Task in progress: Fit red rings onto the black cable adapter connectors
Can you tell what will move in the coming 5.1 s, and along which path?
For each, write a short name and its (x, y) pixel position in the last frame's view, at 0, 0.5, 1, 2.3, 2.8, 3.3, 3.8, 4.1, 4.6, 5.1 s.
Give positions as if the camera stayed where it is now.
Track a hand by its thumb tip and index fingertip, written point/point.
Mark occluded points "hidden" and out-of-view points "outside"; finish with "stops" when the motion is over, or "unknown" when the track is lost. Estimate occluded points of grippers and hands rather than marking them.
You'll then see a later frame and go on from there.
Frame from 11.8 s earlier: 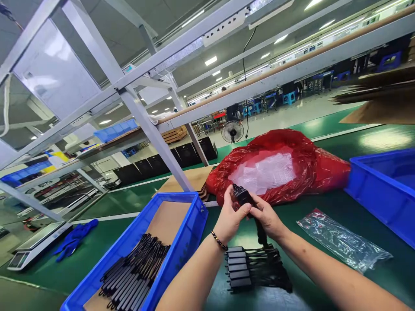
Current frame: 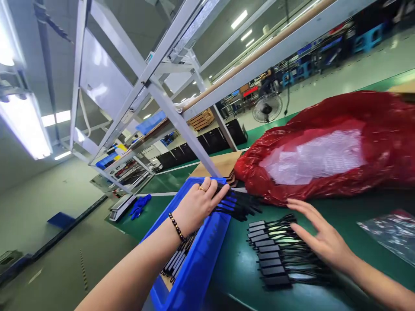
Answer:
bunch of black cable adapters: (228, 202) (273, 225) (290, 234) (254, 198) (250, 202) (251, 203) (251, 207) (252, 209) (255, 206) (255, 206)
left hand: (209, 204)/(229, 187) (263, 255)/(268, 205) (275, 245)/(297, 247) (284, 275)/(265, 224) (288, 282)/(272, 233) (288, 283)/(273, 233) (285, 280)/(266, 228) (260, 237)/(252, 220) (246, 209)/(243, 199) (249, 209)/(243, 198)
right hand: (291, 224)/(285, 207) (304, 267)/(283, 245) (297, 254)/(273, 250) (249, 201)/(236, 194) (247, 208)/(235, 198) (248, 210)/(236, 199) (253, 218)/(238, 199) (250, 221)/(239, 200) (250, 202)/(242, 196) (253, 197)/(251, 202)

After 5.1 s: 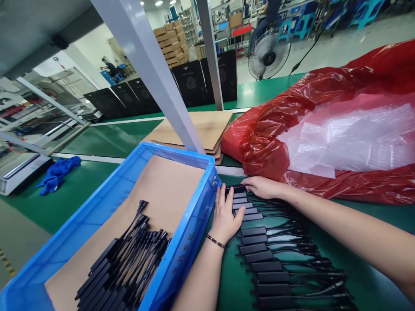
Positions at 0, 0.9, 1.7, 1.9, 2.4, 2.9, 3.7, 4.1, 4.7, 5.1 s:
bunch of black cable adapters: (252, 203) (271, 218) stops
clear plastic bag of red rings: outside outside outside outside outside outside (414, 278) outside (406, 263) outside
left hand: (241, 207)/(232, 188) (248, 211)/(242, 190) (256, 211)/(250, 189) (259, 209)/(248, 187) (399, 260)/(392, 241) outside outside outside outside outside
right hand: (247, 188)/(242, 192) (278, 269)/(264, 224) outside/(270, 283) outside outside outside outside outside outside outside

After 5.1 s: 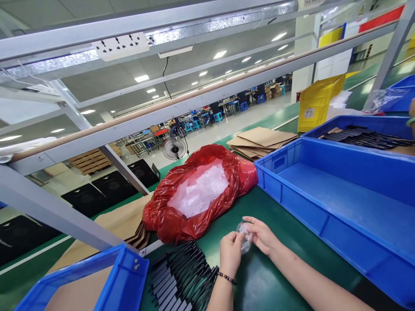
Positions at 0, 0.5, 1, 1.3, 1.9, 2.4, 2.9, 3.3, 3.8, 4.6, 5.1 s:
clear plastic bag of red rings: (244, 237) (247, 244) (246, 234) (247, 232) (250, 241) (250, 241) (252, 233) (248, 229) (243, 232) (247, 239) (242, 237)
left hand: (245, 232)/(244, 242) (243, 231)/(237, 239) (243, 232)/(242, 239) (250, 243)/(248, 241) (225, 218)/(229, 217) (234, 223)/(238, 230) (227, 224)/(232, 229) (242, 230)/(239, 228) (244, 232)/(241, 232) (240, 227)/(238, 238) (237, 238)/(233, 225)
right hand: (245, 229)/(244, 219) (244, 228)/(242, 227) (249, 234)/(243, 226) (251, 227)/(247, 228) (251, 230)/(249, 235) (251, 230)/(252, 236) (256, 226)/(255, 231) (253, 229)/(245, 219) (244, 233)/(244, 238) (248, 239)/(250, 237) (248, 238)/(247, 240)

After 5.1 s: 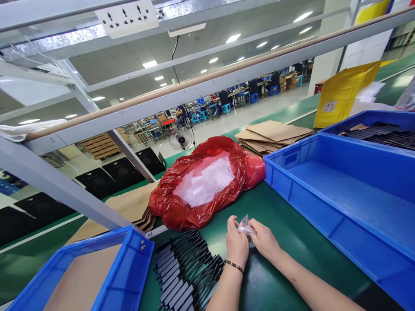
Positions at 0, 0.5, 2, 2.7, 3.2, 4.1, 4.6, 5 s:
clear plastic bag of red rings: (246, 231) (246, 230) (247, 232) (242, 230) (233, 221) (243, 237) (246, 241) (247, 243)
left hand: (240, 230)/(237, 218) (241, 227)/(240, 230) (243, 221)/(243, 229) (239, 220)/(241, 225) (235, 223)/(239, 229) (233, 232)/(235, 231) (237, 235)/(242, 235) (242, 240)/(245, 236)
right hand: (251, 232)/(250, 234) (251, 224)/(249, 226) (247, 226)/(248, 226) (248, 222)/(245, 224) (241, 221)/(238, 222) (242, 233)/(240, 232) (245, 232)/(246, 234) (246, 233)/(247, 236)

